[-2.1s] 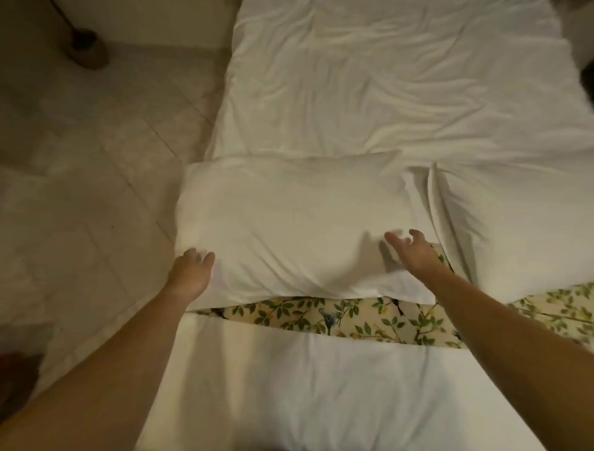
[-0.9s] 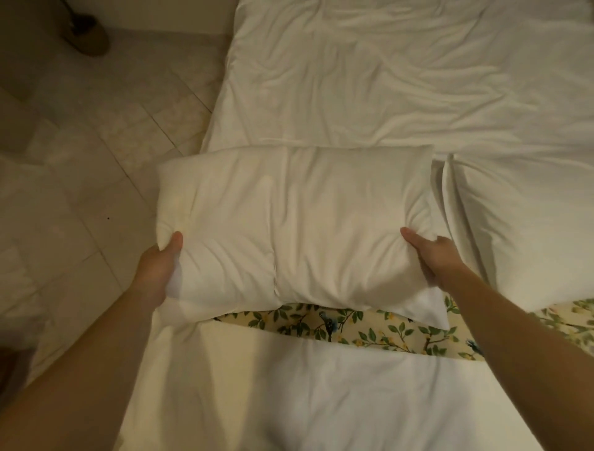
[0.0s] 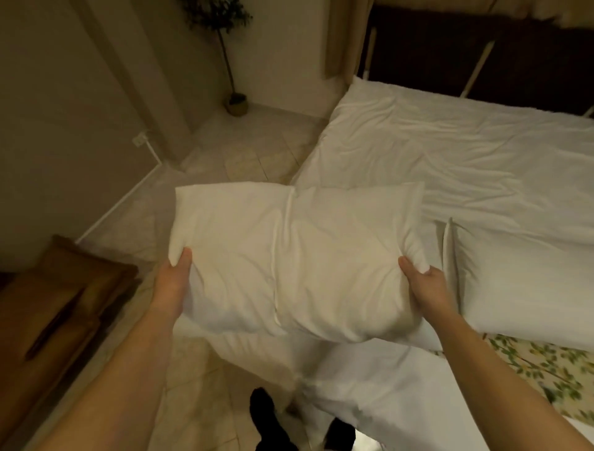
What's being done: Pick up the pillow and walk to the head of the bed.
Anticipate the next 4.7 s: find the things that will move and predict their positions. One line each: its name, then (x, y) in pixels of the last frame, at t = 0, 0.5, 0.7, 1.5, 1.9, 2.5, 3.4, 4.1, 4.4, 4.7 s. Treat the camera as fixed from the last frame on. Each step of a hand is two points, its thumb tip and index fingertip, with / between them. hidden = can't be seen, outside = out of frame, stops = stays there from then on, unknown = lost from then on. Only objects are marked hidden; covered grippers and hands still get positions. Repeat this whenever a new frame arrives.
white pillow: (295, 260) (198, 310) (122, 334) outside outside (46, 161) (166, 97) (231, 61) (258, 53) (291, 50)
left hand: (189, 246)/(184, 253) (54, 317)/(65, 316) outside outside outside outside (123, 78)/(126, 89) (203, 40)/(203, 50) (234, 29)/(234, 44) (268, 31)/(267, 40)
right hand: (401, 255)/(407, 268) (324, 277)/(338, 283) (255, 290)/(279, 296) (114, 236)/(131, 243) (99, 190)/(130, 201) (120, 145)/(144, 156) (217, 99)/(220, 109) (272, 68)/(274, 80) (295, 65)/(295, 75) (329, 62)/(327, 69)

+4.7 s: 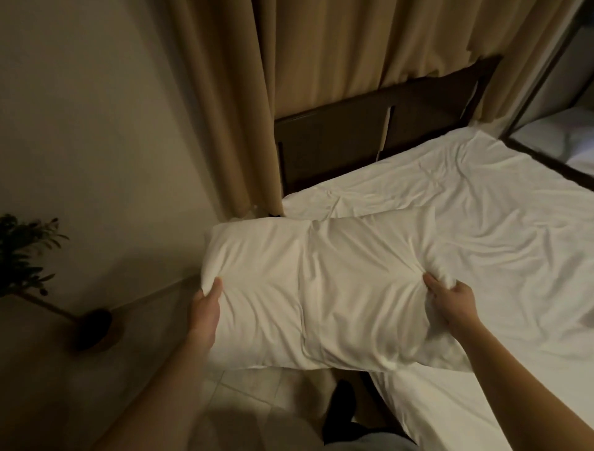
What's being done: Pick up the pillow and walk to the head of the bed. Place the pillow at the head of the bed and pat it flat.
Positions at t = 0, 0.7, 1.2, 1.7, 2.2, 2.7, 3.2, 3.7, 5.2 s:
white pillow: (321, 292) (357, 204) (354, 180) (342, 172) (344, 186) (340, 186) (341, 186) (342, 190) (341, 191)
left hand: (221, 279)/(214, 286) (289, 186)/(279, 197) (301, 169)/(295, 182) (302, 176)/(294, 186) (302, 191)/(299, 204) (316, 173)/(309, 168) (312, 172)/(302, 168) (316, 180)/(309, 173) (375, 155)/(369, 150)
right hand: (425, 276)/(429, 287) (433, 188)/(435, 199) (409, 158)/(412, 167) (386, 144)/(389, 149) (381, 155)/(391, 162) (345, 159)/(346, 155) (365, 153)/(372, 151) (366, 163)/(373, 161) (427, 158)/(441, 155)

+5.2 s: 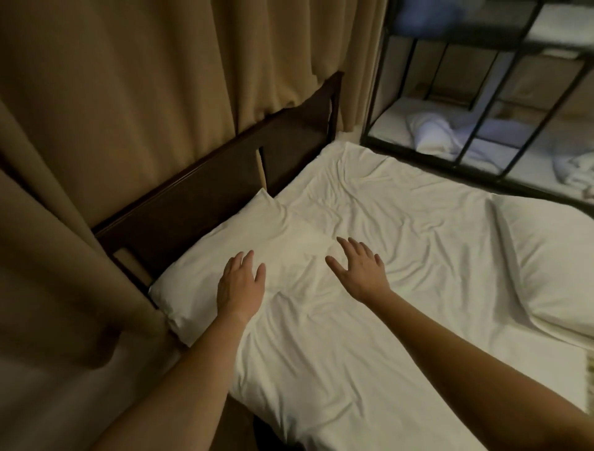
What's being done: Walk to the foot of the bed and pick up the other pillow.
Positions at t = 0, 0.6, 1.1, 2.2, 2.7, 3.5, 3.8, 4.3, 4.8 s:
left hand: (262, 265)/(251, 252) (327, 298)/(319, 275) (375, 378)/(372, 339) outside unknown
right hand: (329, 256)/(341, 237) (414, 328)/(434, 303) outside/(537, 440) unknown

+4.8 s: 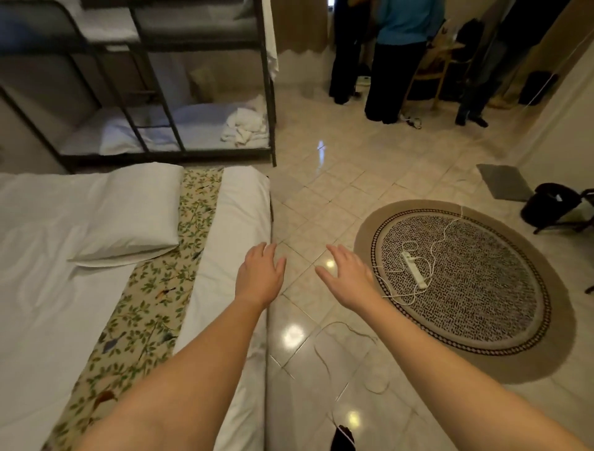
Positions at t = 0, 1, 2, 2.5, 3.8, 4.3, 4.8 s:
left hand: (283, 255)/(272, 241) (260, 166)/(253, 162) (254, 116)/(246, 118) (255, 98)/(249, 99) (204, 76)/(195, 80) (167, 80)/(158, 86) (140, 96)/(134, 105)
right hand: (318, 264)/(330, 243) (285, 170)/(293, 158) (275, 114)/(278, 109) (273, 94)/(275, 90) (215, 72)/(210, 72) (179, 75)/(171, 76) (144, 91)/(132, 96)

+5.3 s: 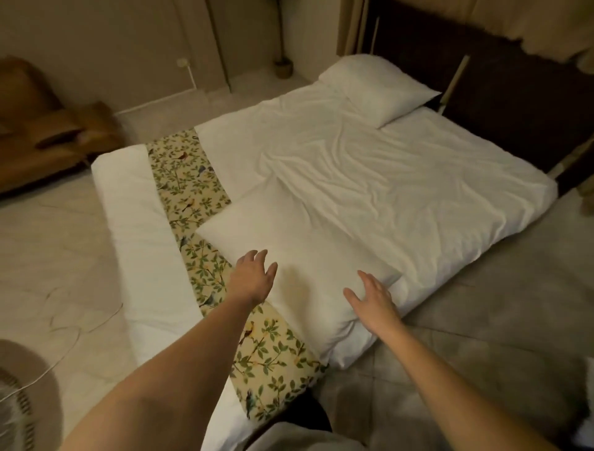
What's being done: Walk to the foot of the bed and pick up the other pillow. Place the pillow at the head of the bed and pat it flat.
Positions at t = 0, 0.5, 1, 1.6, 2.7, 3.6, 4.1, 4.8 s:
white pillow: (297, 265) (297, 265) (297, 265) (290, 257) (369, 249) (482, 222) (513, 178) (540, 152)
left hand: (274, 262)/(263, 251) (262, 219)/(253, 217) (252, 201)/(241, 199) (244, 204)/(238, 215) (303, 185)/(297, 201) (424, 149)/(410, 167) (462, 112)/(448, 130) (491, 97)/(478, 116)
right hand: (345, 288)/(360, 271) (338, 255)/(357, 252) (341, 260)/(370, 268) (349, 262)/(361, 291) (452, 253)/(465, 266) outside outside outside

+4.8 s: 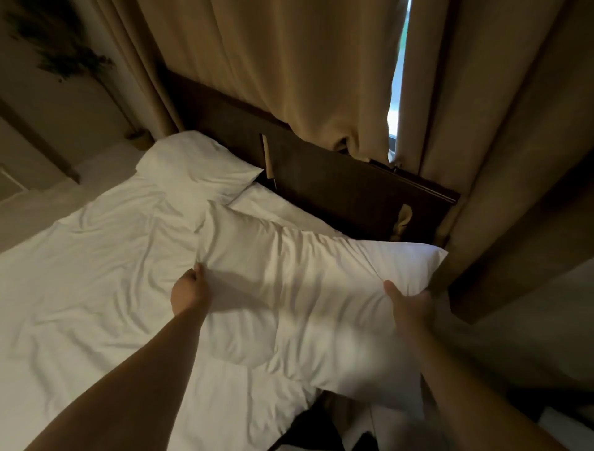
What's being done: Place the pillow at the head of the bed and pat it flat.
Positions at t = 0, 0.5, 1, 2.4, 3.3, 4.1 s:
white pillow: (302, 305) (299, 247) (300, 231) (306, 241) (303, 235) (298, 236)
left hand: (196, 263)/(201, 280) (231, 206)/(232, 221) (247, 187)/(245, 199) (281, 208)/(277, 200) (293, 216)/(290, 204) (278, 230)/(274, 228)
right hand: (387, 279)/(420, 286) (361, 247)/(381, 256) (352, 233)/(371, 245) (364, 241)/(377, 240) (325, 231)/(336, 222) (334, 241)/(341, 235)

